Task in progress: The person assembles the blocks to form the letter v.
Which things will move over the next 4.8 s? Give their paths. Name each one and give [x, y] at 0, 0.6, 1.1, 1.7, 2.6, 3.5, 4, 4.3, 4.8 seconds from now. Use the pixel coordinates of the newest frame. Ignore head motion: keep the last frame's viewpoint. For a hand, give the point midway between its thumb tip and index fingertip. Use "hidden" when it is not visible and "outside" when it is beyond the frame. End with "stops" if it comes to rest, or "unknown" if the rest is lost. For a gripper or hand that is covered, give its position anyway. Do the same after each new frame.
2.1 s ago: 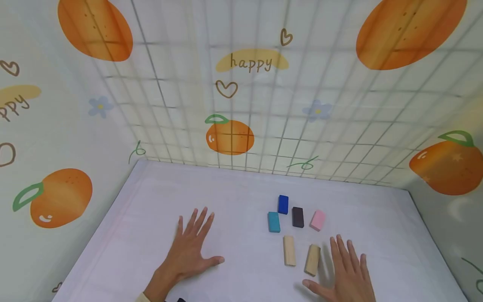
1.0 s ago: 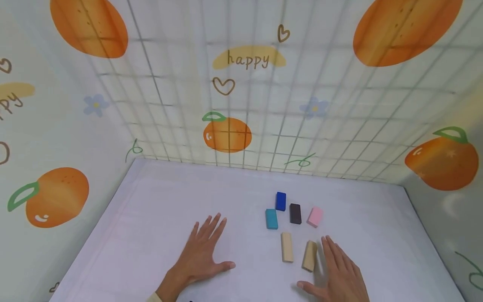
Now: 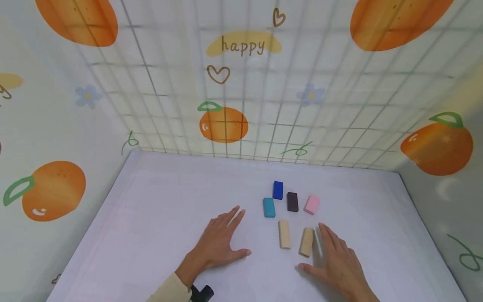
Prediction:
left hand: [262, 226] [274, 226] [279, 225] [288, 225] [297, 228] [301, 228] stops

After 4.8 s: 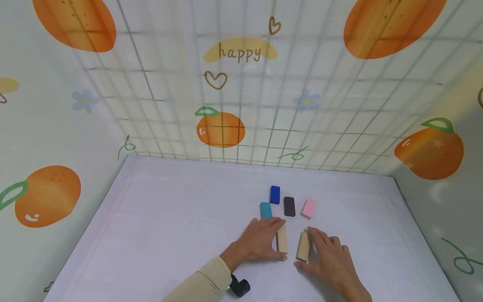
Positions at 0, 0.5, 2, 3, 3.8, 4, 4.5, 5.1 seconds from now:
long wooden block: [281, 238] [282, 238] [281, 239] [273, 241] [264, 245] [261, 247] [254, 249] [248, 252]
left hand: [299, 234] [300, 234] [298, 235] [291, 236] [281, 240] [279, 241] [272, 244] [267, 246]

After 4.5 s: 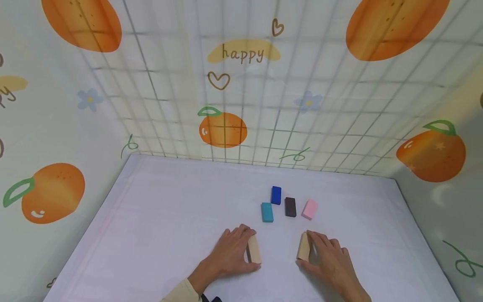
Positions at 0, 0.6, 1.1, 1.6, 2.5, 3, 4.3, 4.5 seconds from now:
long wooden block: [254, 249] [248, 252] [247, 255] stops
long wooden block: [303, 247] [304, 248] [303, 247] [304, 247] [304, 248] [303, 247] [289, 250] [286, 252]
left hand: [273, 244] [267, 246] [266, 249] [265, 250] stops
right hand: [315, 243] [314, 243] [314, 243] [314, 243] [315, 244] [316, 244] [302, 247] [298, 249]

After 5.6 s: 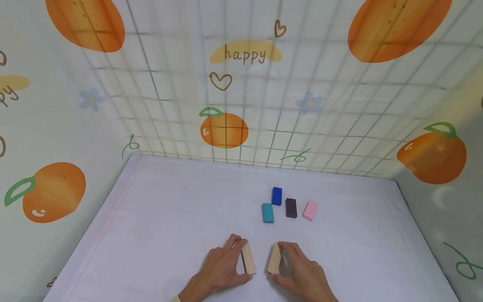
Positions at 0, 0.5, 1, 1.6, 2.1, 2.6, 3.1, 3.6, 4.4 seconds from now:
long wooden block: [274, 258] [271, 261] [269, 262] [269, 262] [268, 263] stops
right hand: [287, 256] [284, 259] [283, 259] [284, 260] [283, 261] [282, 261] stops

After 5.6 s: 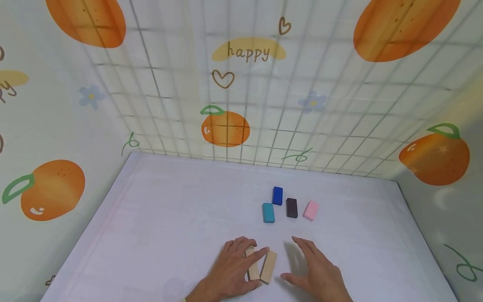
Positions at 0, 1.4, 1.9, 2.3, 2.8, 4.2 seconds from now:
left hand: [281, 260] [285, 267] stops
right hand: [299, 252] [311, 234] [314, 229] [319, 228] [322, 225] [323, 217]

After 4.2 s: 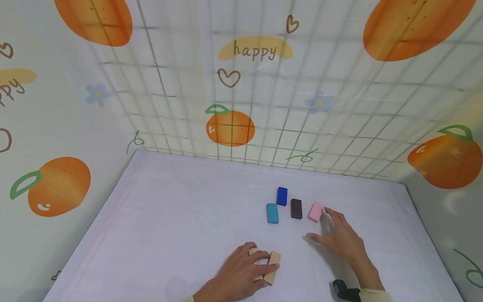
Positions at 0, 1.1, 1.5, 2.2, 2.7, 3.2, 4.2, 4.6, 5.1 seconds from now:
pink block: [315, 212] [315, 212] [315, 212] [316, 211] [316, 211] [314, 213] [311, 217] [305, 221] [298, 222]

